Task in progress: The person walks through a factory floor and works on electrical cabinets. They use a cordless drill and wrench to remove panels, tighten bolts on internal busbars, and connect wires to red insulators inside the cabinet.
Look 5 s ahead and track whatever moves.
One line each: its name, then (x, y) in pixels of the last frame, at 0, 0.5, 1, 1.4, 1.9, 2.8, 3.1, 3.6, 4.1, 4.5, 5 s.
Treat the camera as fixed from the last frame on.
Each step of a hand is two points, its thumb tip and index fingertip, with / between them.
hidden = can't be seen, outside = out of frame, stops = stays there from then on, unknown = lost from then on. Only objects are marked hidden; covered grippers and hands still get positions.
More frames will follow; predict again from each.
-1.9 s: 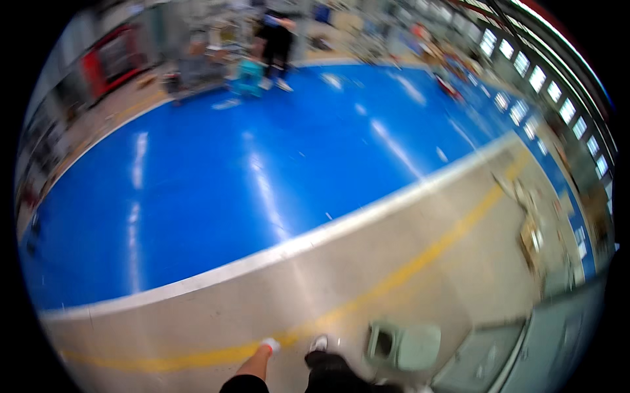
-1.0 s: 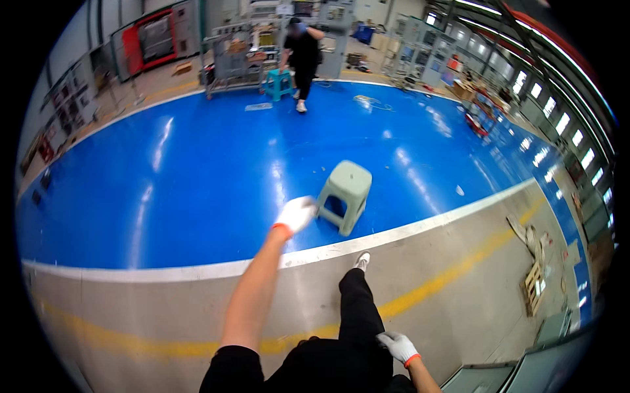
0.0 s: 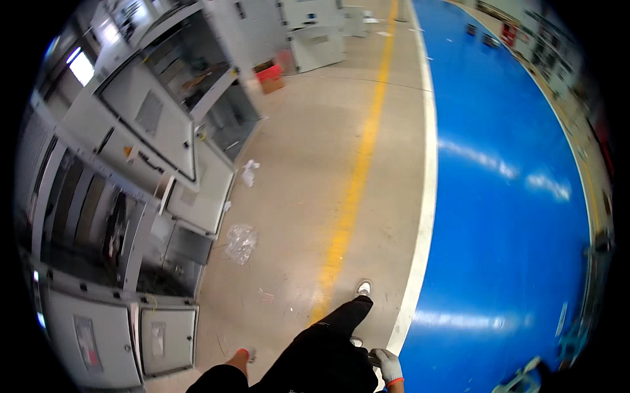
blue and black cordless drill: hidden (194, 100) (194, 100) (194, 100) (194, 100) (194, 100) (192, 105) (207, 89) (208, 60) (213, 51) (214, 48)
left hand: (256, 351)/(259, 354) (309, 235)/(312, 240) (336, 247)/(339, 249) (332, 174)/(333, 178) (288, 125)/(292, 129) (220, 109)/(222, 114) (199, 105)/(201, 113) (216, 91)/(217, 92) (219, 64)/(212, 63) (211, 61)/(208, 61) (215, 58)/(213, 59)
right hand: (379, 352)/(373, 353) (411, 245)/(408, 252) (401, 145)/(400, 152) (381, 114)/(381, 115) (384, 104)/(387, 105) (283, 68)/(287, 69) (269, 61)/(274, 63) (242, 59)/(244, 61) (214, 65)/(213, 67) (219, 56)/(218, 57) (220, 52)/(217, 55)

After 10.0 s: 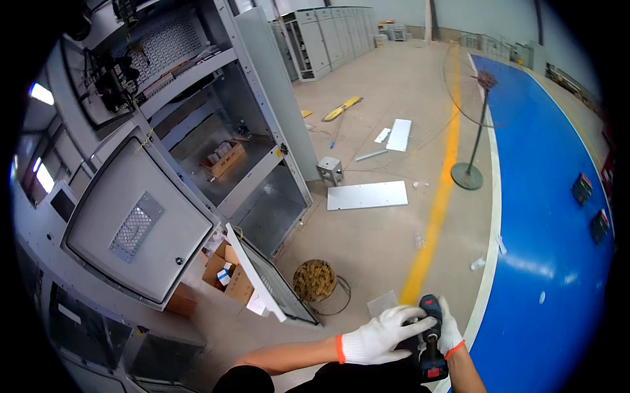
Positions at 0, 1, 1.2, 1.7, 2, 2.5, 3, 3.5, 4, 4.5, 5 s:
blue and black cordless drill: (430, 337) (356, 170) (343, 164) (337, 143) (336, 138) (316, 163) (323, 256) (305, 346) outside outside outside
left hand: (411, 346)/(432, 321) (363, 156)/(365, 149) (351, 149)/(352, 143) (334, 128)/(333, 120) (325, 120)/(322, 116) (302, 187)/(301, 177) (385, 280)/(387, 286) (455, 307)/(454, 302) outside outside unknown
right hand: (442, 299)/(420, 310) (352, 179)/(349, 176) (343, 176)/(340, 172) (327, 156)/(325, 157) (327, 144)/(328, 153) (326, 163)/(322, 169) (331, 246)/(326, 253) (325, 327)/(316, 328) outside outside outside

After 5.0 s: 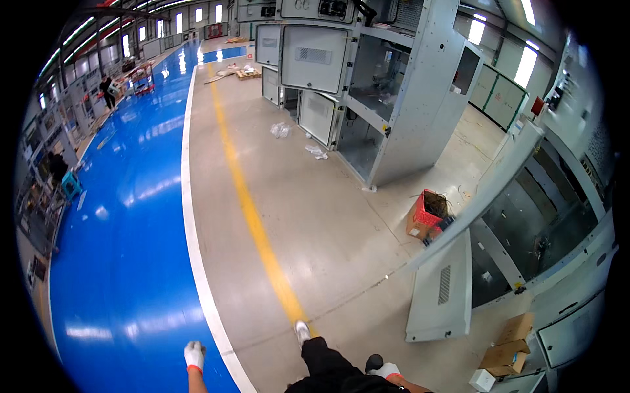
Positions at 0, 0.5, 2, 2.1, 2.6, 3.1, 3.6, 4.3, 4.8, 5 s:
blue and black cordless drill: (375, 365) (324, 252) (261, 114) (260, 115) (266, 99) (276, 75) (285, 69) (284, 70) (283, 58) (278, 54)
left hand: (201, 348)/(203, 350) (219, 275)/(220, 282) (201, 123)/(201, 124) (199, 119)/(200, 121) (219, 101)/(219, 105) (238, 91)/(236, 92) (293, 71)/(295, 70) (302, 74)/(302, 75) (281, 60)/(284, 60) (276, 55)/(276, 54)
right hand: (368, 371)/(379, 372) (319, 253)/(326, 257) (258, 114)/(262, 117) (257, 114)/(261, 118) (263, 98)/(266, 101) (274, 75)/(278, 76) (283, 69)/(287, 69) (282, 70)/(286, 70) (278, 58)/(283, 57) (281, 49)/(286, 48)

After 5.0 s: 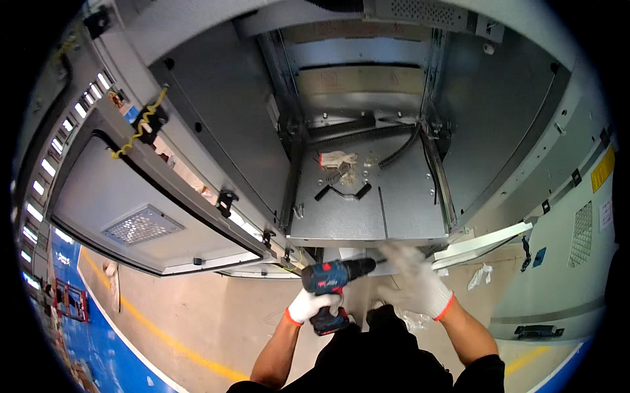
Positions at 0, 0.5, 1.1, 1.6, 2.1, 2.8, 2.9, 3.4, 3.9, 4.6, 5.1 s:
blue and black cordless drill: (331, 285) (364, 323) (352, 286) (348, 346) (412, 356) (416, 321) (412, 328) (382, 321) (381, 313) (415, 222) (407, 202)
left hand: (337, 304)/(337, 299) (366, 315)/(370, 302) (373, 292)/(349, 258) (352, 303)/(319, 244) (400, 315)/(402, 308) (400, 322)/(410, 318) (396, 330)/(408, 327) (387, 329)/(395, 327) (384, 318)/(389, 317) (325, 350)/(317, 347) (329, 381)/(326, 383)
right hand: (383, 286)/(384, 252) (396, 317)/(384, 310) (356, 303)/(355, 264) (368, 272)/(345, 267) (361, 246)/(344, 251) (378, 285)/(368, 283) (376, 290)/(373, 299) (364, 290)/(357, 292) (362, 282)/(358, 301) (430, 210)/(421, 225) (413, 198)/(407, 200)

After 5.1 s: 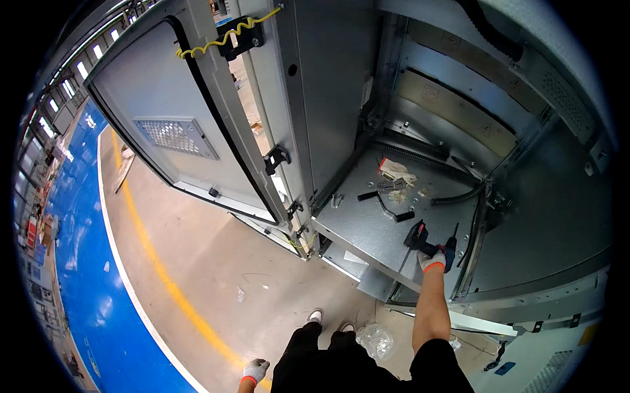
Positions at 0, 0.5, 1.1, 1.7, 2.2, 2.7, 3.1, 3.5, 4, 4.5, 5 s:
left hand: (268, 363)/(264, 364) (274, 248)/(269, 233) (353, 85)/(327, 69) (312, 165)/(302, 159) (245, 369)/(248, 371) outside (170, 374)/(173, 374) (148, 336)/(152, 339) (129, 268)/(130, 270) (125, 151)/(127, 155) (146, 168)/(146, 172)
right hand: (440, 245)/(434, 244) (388, 341)/(389, 340) (399, 325)/(399, 324) (365, 284)/(368, 281) (249, 319)/(257, 314) (188, 351)/(195, 348) (225, 338)/(234, 340) (185, 310)/(193, 310) (157, 235)/(165, 237) (152, 179)/(156, 186) (195, 125)/(197, 131)

